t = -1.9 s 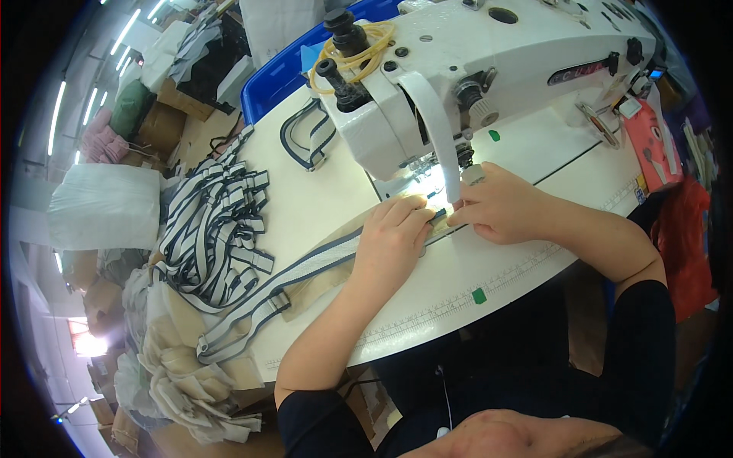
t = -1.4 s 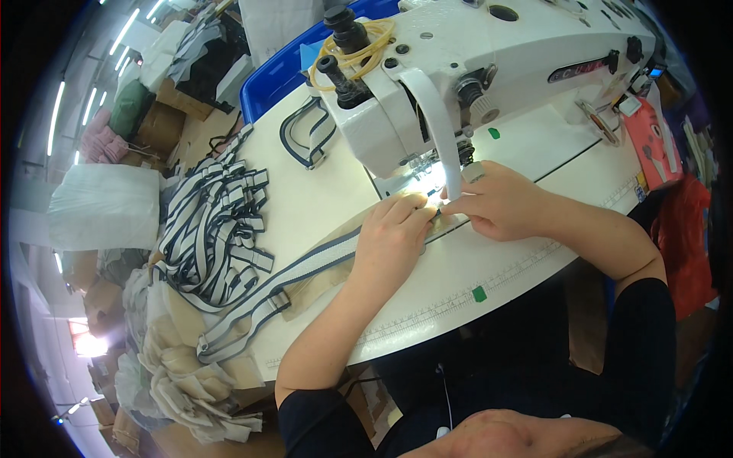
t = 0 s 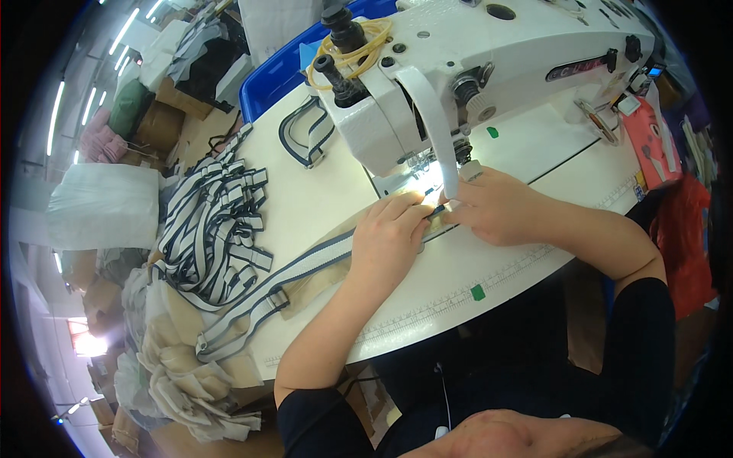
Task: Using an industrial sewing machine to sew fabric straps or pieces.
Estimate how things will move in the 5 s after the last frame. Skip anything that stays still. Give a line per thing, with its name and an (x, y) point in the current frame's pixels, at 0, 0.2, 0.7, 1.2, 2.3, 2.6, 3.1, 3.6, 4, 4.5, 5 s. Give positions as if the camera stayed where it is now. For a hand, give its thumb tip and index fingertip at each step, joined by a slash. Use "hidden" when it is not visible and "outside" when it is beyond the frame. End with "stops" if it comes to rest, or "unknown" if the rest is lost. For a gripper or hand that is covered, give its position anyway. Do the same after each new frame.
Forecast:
striped strap with beige and blue zipper panel: (312, 261) (310, 260) (308, 249) (304, 247) (303, 242) (306, 241) (294, 255) (287, 259) (287, 258) (292, 281) (298, 303)
left hand: (424, 223)/(426, 210) (422, 218)/(425, 206) (415, 208)/(415, 197) (412, 203)/(411, 192) (403, 186)/(402, 176) (403, 186)/(402, 176) (396, 190)/(399, 178) (388, 201)/(393, 195) (387, 208)/(391, 200) (412, 260)/(421, 237) (394, 287)/(379, 258)
right hand: (469, 221)/(455, 222) (465, 218)/(452, 217) (467, 205)/(445, 203) (466, 203)/(441, 200) (466, 196)/(439, 186) (460, 196)/(437, 192) (389, 409)/(358, 411) outside/(298, 446) outside/(320, 443) (445, 258)/(425, 227) (446, 274)/(434, 243)

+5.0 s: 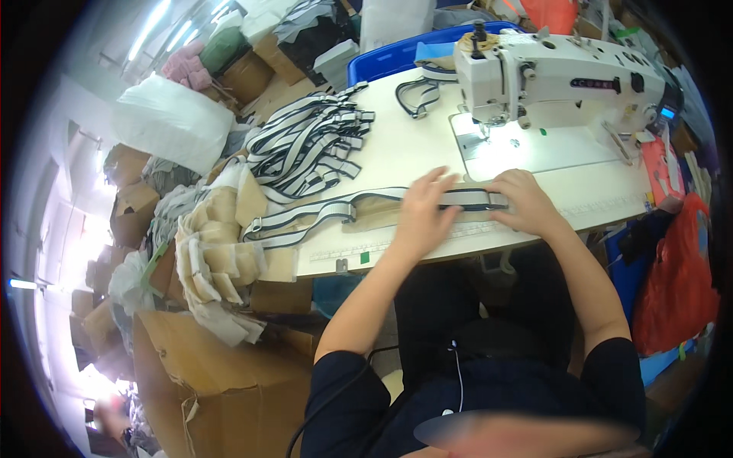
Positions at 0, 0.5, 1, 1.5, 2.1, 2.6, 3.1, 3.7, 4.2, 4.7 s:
striped strap with beige and blue zipper panel: (376, 198) (373, 197) (394, 168) (394, 168) (394, 168) (394, 168) (394, 168) (394, 168) (394, 168) (384, 171)
beige fabric strip: hidden hidden (240, 204) (246, 190) (374, 224) (411, 269) (406, 218) (426, 211) (424, 205) (443, 202)
left hand: (453, 210)/(452, 176) (459, 206)/(466, 181) (364, 204)/(358, 179) (252, 206)/(227, 196) (364, 234)/(386, 198) (384, 269)/(416, 237) (349, 225)/(350, 207) (373, 224)/(375, 204) (378, 189)/(365, 174) (462, 168)/(460, 144)
right hand: (492, 217)/(489, 189) (493, 199)/(489, 173) (499, 198)/(495, 179) (497, 196)/(495, 180) (459, 220)/(448, 157) (448, 264)/(410, 224) (495, 216)/(480, 195) (493, 200)/(484, 170) (498, 183)/(496, 160) (501, 178)/(501, 170)

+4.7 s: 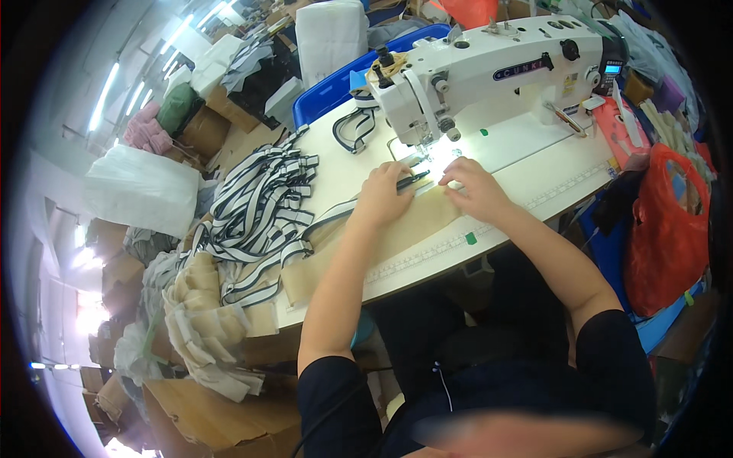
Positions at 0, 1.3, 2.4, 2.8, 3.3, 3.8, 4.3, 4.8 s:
striped strap with beige and blue zipper panel: (334, 214) (356, 242) (377, 230) (379, 226) (378, 227) (380, 227) (392, 217) (357, 229)
beige fabric strip: (392, 235) (320, 290) stops
left hand: (408, 192)/(402, 169) (411, 240)/(413, 228) (422, 201)/(416, 197) (420, 202)/(413, 199) (420, 203)/(411, 198) (420, 196)/(408, 197) (409, 190)/(403, 181) (423, 213)/(424, 197)
right hand: (447, 194)/(445, 186) (438, 203)/(439, 195) (454, 196)/(448, 196) (452, 196)/(450, 189) (458, 201)/(445, 207) (458, 214)/(446, 214) (448, 215)/(442, 215) (520, 268)/(514, 262)

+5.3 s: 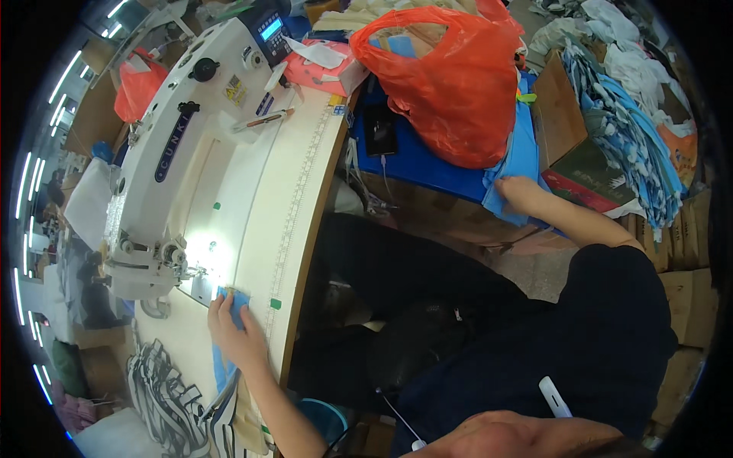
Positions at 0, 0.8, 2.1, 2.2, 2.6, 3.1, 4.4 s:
striped strap with beige and blue zipper panel: (223, 372) (227, 364) (227, 364) (227, 364) (227, 364) (227, 364) (218, 455)
blue fabric strip: (518, 160) (502, 211) (311, 365) (305, 371) (282, 410) (267, 411) (189, 383)
left hand: (240, 310)/(228, 299) (306, 316)/(276, 292) (323, 377)/(322, 378) (320, 390)/(317, 389) (299, 433)/(295, 434) (286, 457)/outside (251, 310)/(228, 303)
right hand: (508, 211)/(504, 197) (448, 280)/(448, 268) (346, 269)/(349, 267) (347, 265)/(352, 263) (358, 277)/(350, 283) (338, 278)/(331, 282) (243, 295)/(233, 274)

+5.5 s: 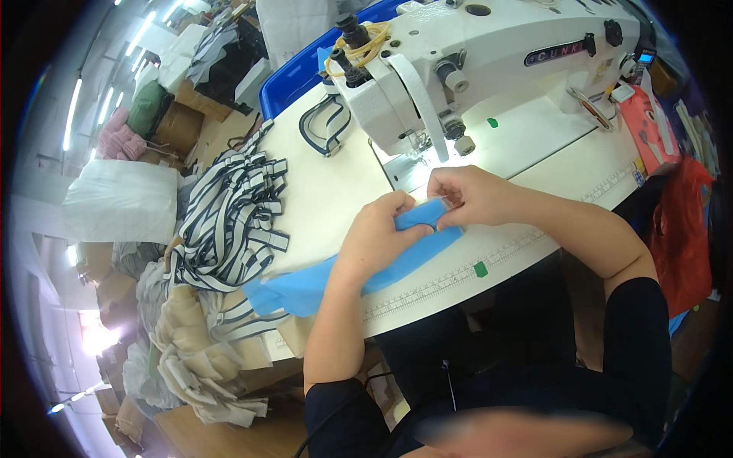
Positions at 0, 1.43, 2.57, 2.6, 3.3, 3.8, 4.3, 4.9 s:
blue fabric strip: (330, 278) (335, 272) (324, 278) (324, 278) (359, 275) (357, 276) (360, 275) (331, 270)
left hand: (426, 231)/(411, 216) (426, 235)/(412, 202) (425, 235)/(412, 220) (426, 234)/(413, 220) (417, 221)/(402, 223) (417, 220)/(409, 216) (417, 213)/(411, 212) (419, 199)/(402, 196)
right hand: (443, 231)/(439, 206) (445, 221)/(427, 167) (438, 224)/(435, 202) (438, 223)/(435, 200) (438, 224)/(433, 201) (440, 224)/(431, 201) (440, 223)/(430, 198) (438, 214)/(428, 189)

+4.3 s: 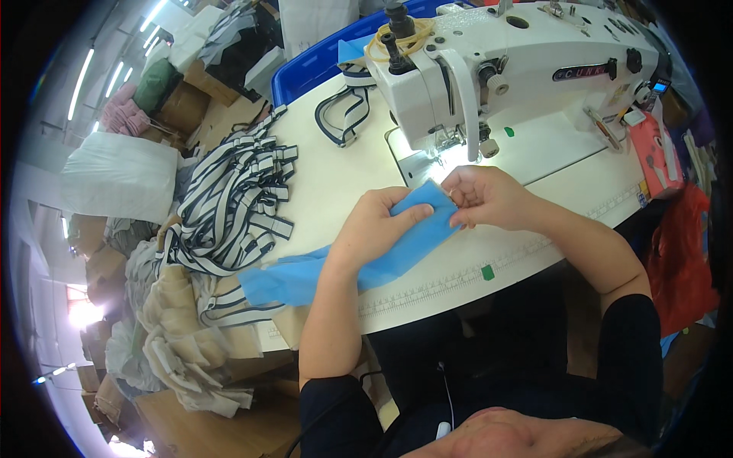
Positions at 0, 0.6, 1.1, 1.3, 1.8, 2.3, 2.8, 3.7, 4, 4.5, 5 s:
striped strap with beige and blue zipper panel: (235, 309) (233, 308) (230, 310) (230, 308) (228, 309) (230, 309) (232, 309) (236, 308) (239, 307) (239, 308) (247, 299)
blue fabric strip: (366, 269) (337, 262) (338, 256) (338, 255) (337, 256) (341, 255) (344, 255) (346, 258) (360, 254) (351, 250) (366, 236)
left hand: (430, 211)/(423, 210) (433, 198)/(415, 193) (427, 192)/(416, 193) (424, 193)/(418, 194) (424, 191)/(417, 190) (427, 195)/(419, 189) (437, 199)/(424, 196) (437, 198)/(428, 200) (402, 190)/(400, 191) (397, 185)/(392, 189) (423, 190)/(413, 196)
right hand: (451, 224)/(443, 198) (450, 214)/(442, 189) (452, 214)/(442, 187) (451, 215)/(442, 187) (452, 211)/(443, 184) (451, 211)/(446, 190) (450, 201)/(457, 198) (451, 196)/(457, 197) (450, 203)/(451, 199) (438, 307)/(403, 254) (425, 308)/(395, 251)

